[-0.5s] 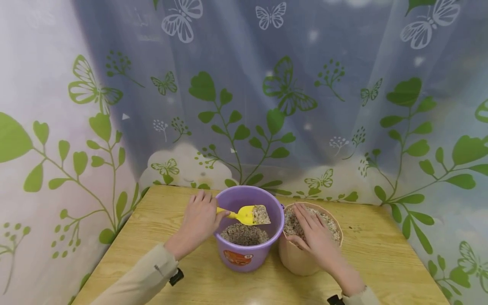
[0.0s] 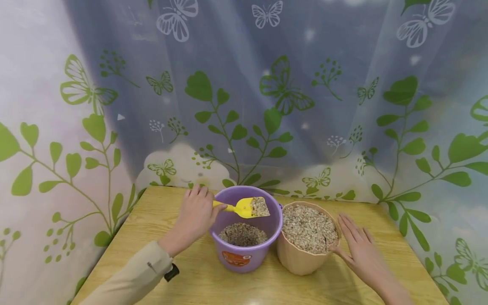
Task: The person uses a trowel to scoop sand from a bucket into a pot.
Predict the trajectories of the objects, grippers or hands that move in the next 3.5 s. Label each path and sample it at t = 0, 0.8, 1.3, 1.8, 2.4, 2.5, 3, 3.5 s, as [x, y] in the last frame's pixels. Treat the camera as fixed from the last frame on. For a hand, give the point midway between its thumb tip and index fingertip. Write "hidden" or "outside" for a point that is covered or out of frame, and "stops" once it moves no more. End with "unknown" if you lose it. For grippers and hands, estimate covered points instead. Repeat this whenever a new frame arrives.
yellow plastic trowel: [244, 208] [294, 214] [304, 223] [294, 219] [286, 206] [283, 202] [257, 193] [244, 221]
left hand: [220, 203] [270, 202] [286, 208] [283, 201] [270, 185] [267, 184] [233, 187] [229, 213]
right hand: [328, 226] [327, 232] [328, 232] [327, 232] [327, 232] [327, 228] [293, 213] [268, 216]

